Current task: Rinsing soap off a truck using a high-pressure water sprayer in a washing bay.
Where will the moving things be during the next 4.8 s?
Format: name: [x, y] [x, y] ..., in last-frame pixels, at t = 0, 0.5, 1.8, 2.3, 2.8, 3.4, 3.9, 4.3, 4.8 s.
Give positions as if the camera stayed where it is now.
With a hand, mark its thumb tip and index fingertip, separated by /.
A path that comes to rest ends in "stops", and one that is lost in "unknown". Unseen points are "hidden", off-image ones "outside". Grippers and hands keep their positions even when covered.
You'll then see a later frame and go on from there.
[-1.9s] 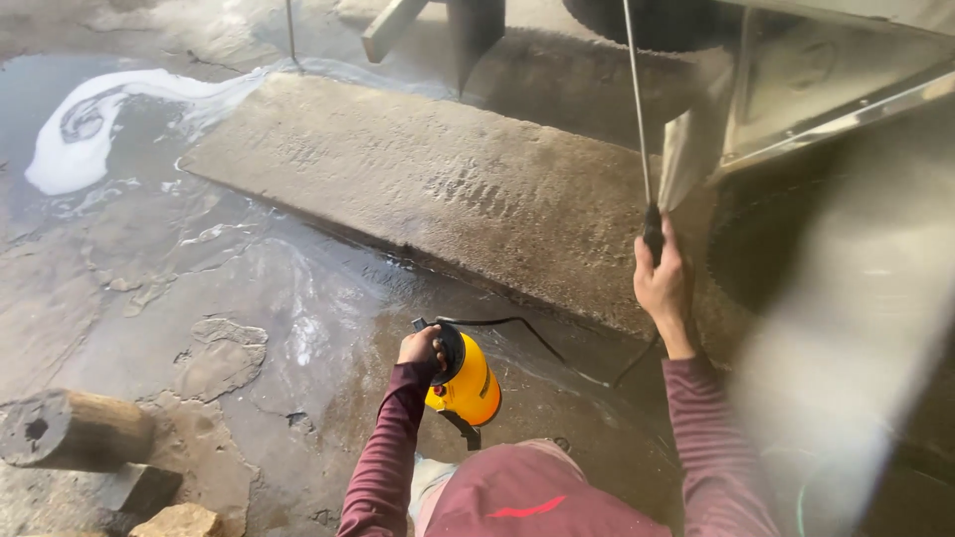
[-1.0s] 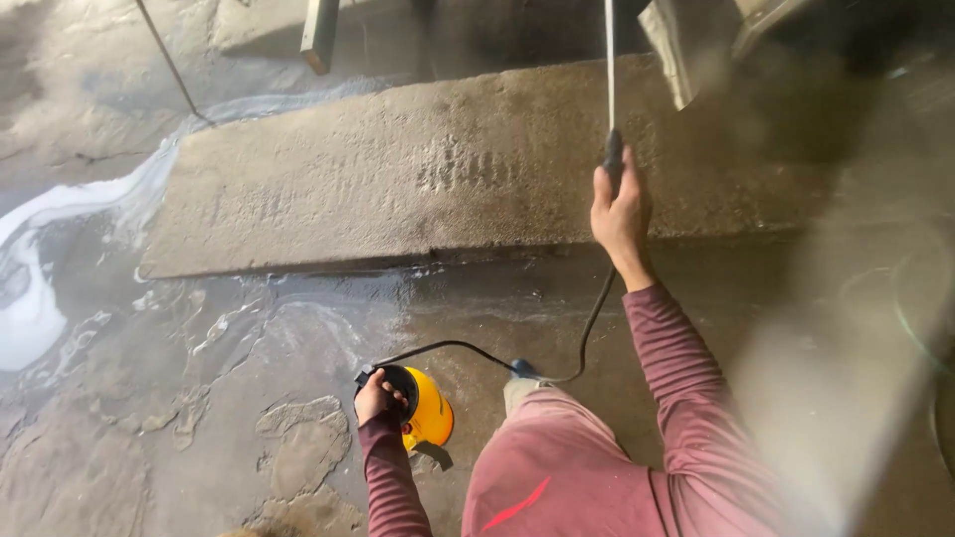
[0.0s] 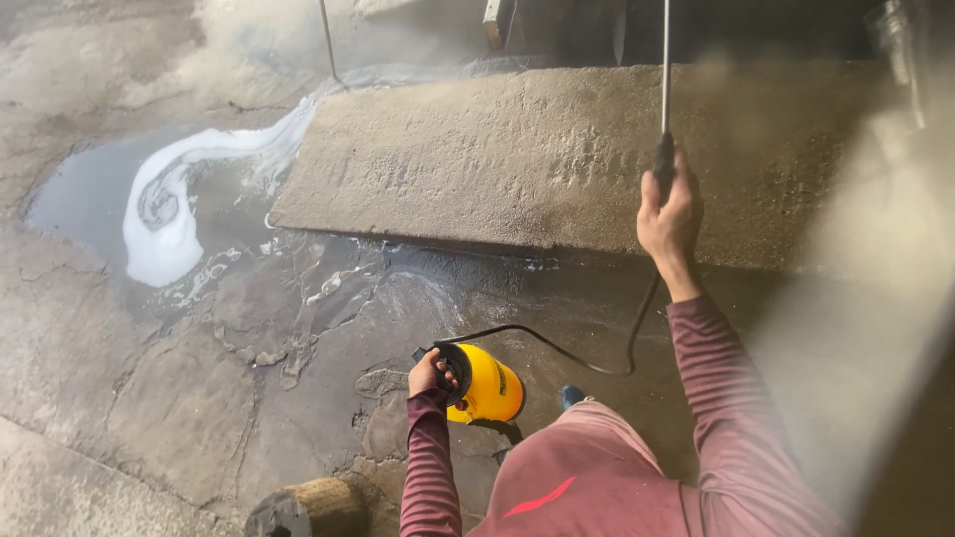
yellow pump sprayer tank: [477, 385] [437, 395] [518, 427] [588, 473] outside outside outside outside outside
thin spray wand with black handle: [664, 137] [535, 89] [664, 222] outside outside outside outside outside outside
left hand: [440, 350]/[441, 359] [404, 358]/[407, 372] [508, 383]/[507, 388] [540, 428]/[550, 441] [604, 497]/[611, 504] outside outside outside outside
right hand: [653, 171]/[658, 150] [537, 129]/[542, 96] [674, 262]/[679, 232] [937, 79]/[911, 67] outside outside outside outside outside

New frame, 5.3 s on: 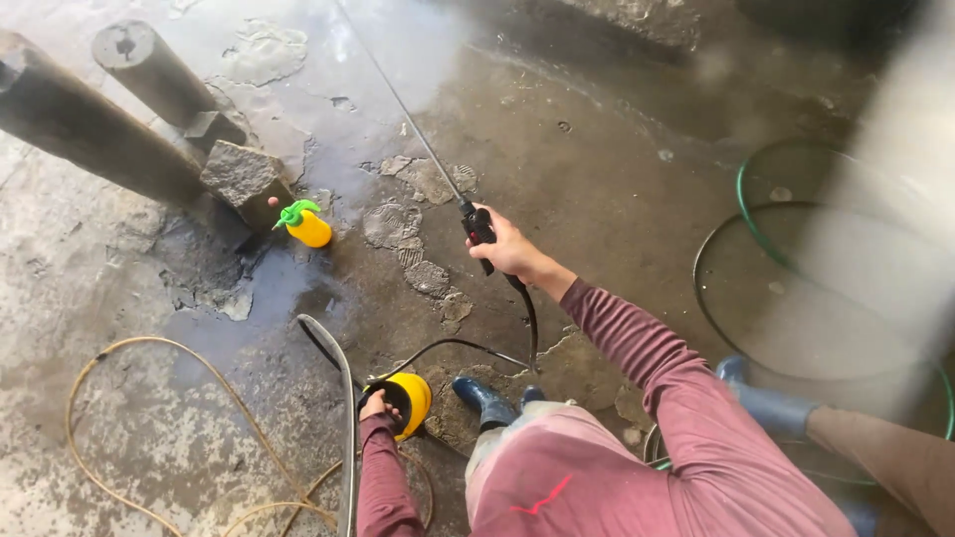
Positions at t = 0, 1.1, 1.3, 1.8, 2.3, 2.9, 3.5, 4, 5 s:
yellow pump sprayer tank: [400, 404] [489, 359] [491, 359] [489, 358] [480, 365] [481, 364] [477, 364] [484, 361] [489, 360]
thin spray wand with black handle: [460, 197] [587, 277] [583, 283] [550, 289] [530, 303] [525, 298] [550, 295] [579, 319] [567, 374]
left hand: [386, 385]/[389, 395] [498, 337]/[489, 343] [511, 351]/[502, 357] [506, 359]/[506, 372] [479, 376]/[491, 383] [480, 372]/[494, 379] [481, 365]/[494, 375] [474, 375]/[486, 382] [496, 374]/[482, 383]
right hand: [469, 253]/[464, 204] [583, 327]/[590, 284] [579, 327]/[589, 285] [558, 327]/[553, 288] [554, 334]/[534, 304] [549, 327]/[528, 298] [573, 323]/[551, 294] [590, 355]/[582, 321] [585, 412]/[575, 371]

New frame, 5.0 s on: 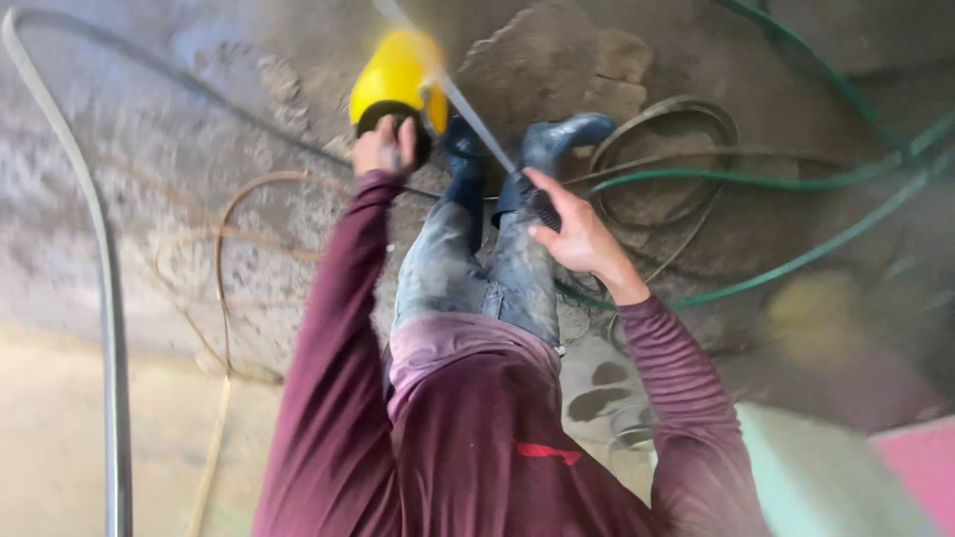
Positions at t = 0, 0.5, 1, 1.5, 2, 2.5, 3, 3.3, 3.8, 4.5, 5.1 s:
yellow pump sprayer tank: [398, 95] [471, 106] [730, 188] outside outside outside outside outside outside outside hidden
thin spray wand with black handle: [513, 173] [640, 259] [805, 340] outside outside hidden hidden hidden hidden hidden hidden
left hand: [412, 122]/[393, 133] [499, 144]/[489, 131] [744, 203]/[735, 163] outside outside outside outside outside outside unknown
right hand: [533, 233]/[528, 169] [616, 292]/[645, 259] [776, 346]/[765, 334] outside outside unknown

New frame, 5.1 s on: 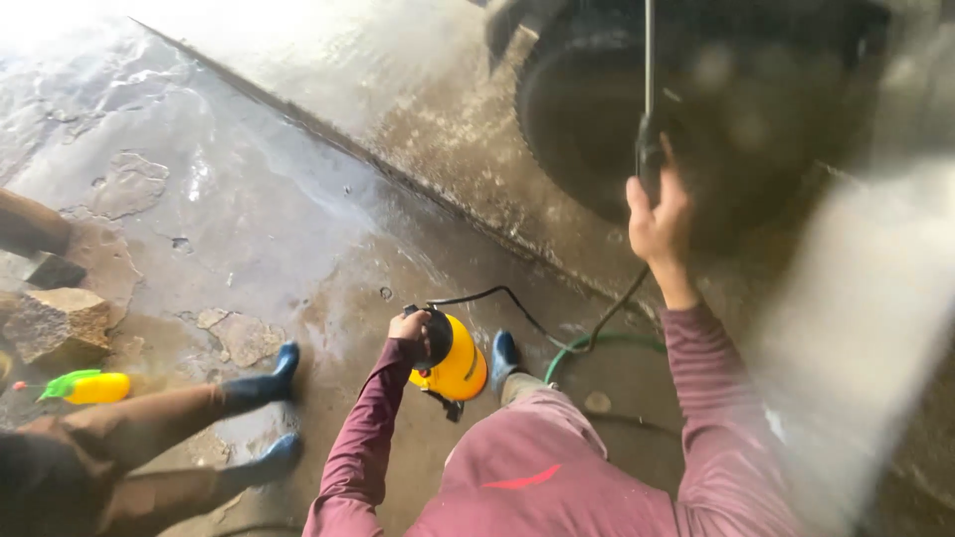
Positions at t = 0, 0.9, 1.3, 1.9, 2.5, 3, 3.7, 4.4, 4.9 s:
yellow pump sprayer tank: [446, 357] [370, 228] [307, 221] [271, 230] [364, 239] [429, 238] [370, 248] [210, 259] [186, 255]
thin spray wand with black handle: [649, 119] outside outside outside [500, 220] [661, 381] [472, 269] [420, 142] [360, 148]
left hand: [430, 315]/[428, 318] [346, 193]/[346, 194] [294, 186]/[293, 187] [265, 200]/[265, 202] [360, 208]/[360, 209] [421, 208]/[419, 211] [361, 219]/[360, 220] [192, 233]/[183, 237] [147, 223]/[141, 229]
right hand: [635, 181]/[660, 139] outside outside outside [476, 251]/[501, 235] [606, 379]/[624, 385] [448, 297]/[452, 302] [396, 166]/[404, 165] [340, 165]/[354, 165]

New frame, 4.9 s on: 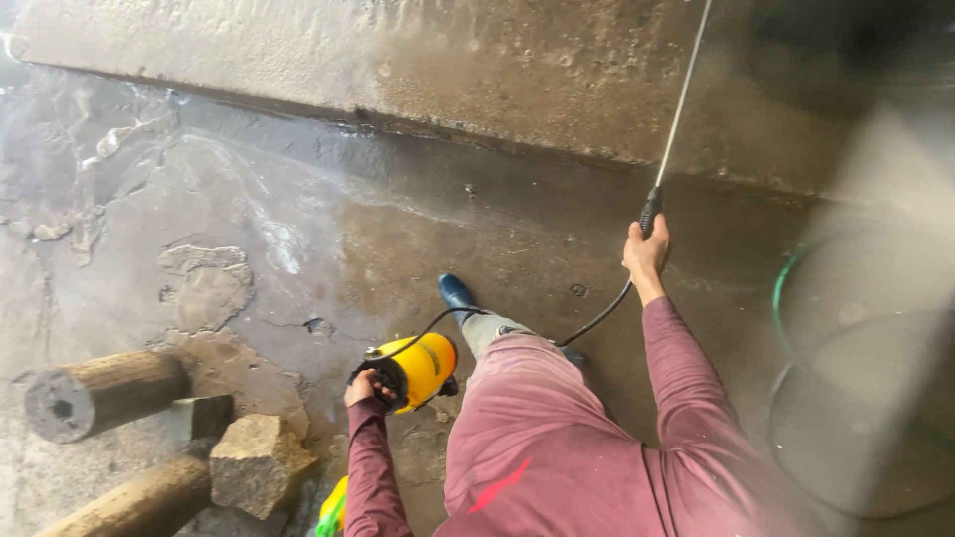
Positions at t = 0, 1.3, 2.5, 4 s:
yellow pump sprayer tank: [410, 371] [276, 350] [204, 400] hidden
thin spray wand with black handle: [657, 189] [271, 243] [157, 380] hidden
left hand: [375, 367]/[367, 374] [259, 338]/[265, 344] [265, 415]/[269, 418] outside
right hand: [635, 221]/[647, 213] [287, 264]/[287, 260] [179, 375]/[163, 375] outside

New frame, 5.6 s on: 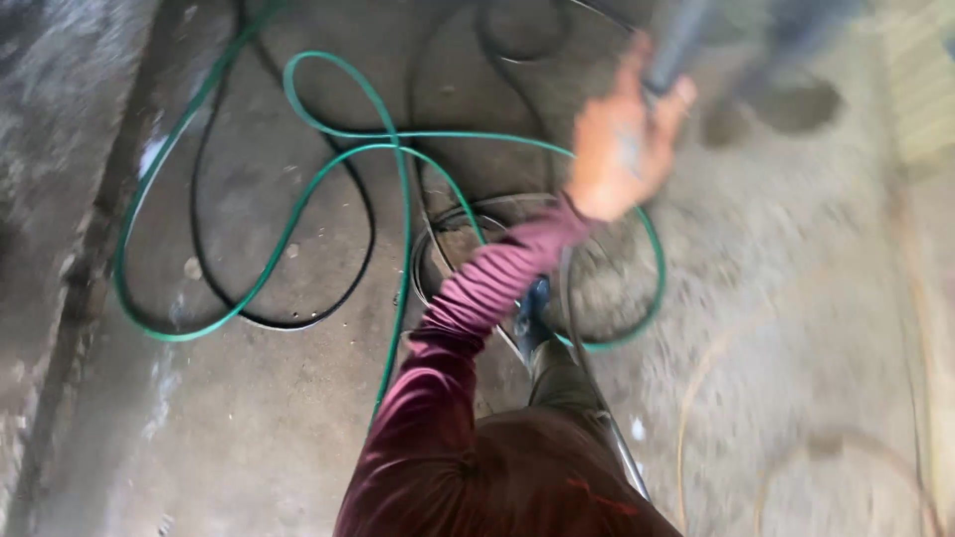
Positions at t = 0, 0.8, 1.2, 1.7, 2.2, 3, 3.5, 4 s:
high-pressure water spray gun: [675, 42] outside outside outside outside outside outside outside
thick gray pressure hose: [575, 336] [484, 57] outside outside outside outside outside outside
left hand: [683, 88]/[643, 37] [527, 59]/[519, 60] [342, 36]/[334, 35] [325, 9]/[311, 10] outside outside outside [295, 39]/[307, 46]
right hand: [848, 198]/[824, 200] outside outside outside outside outside outside outside

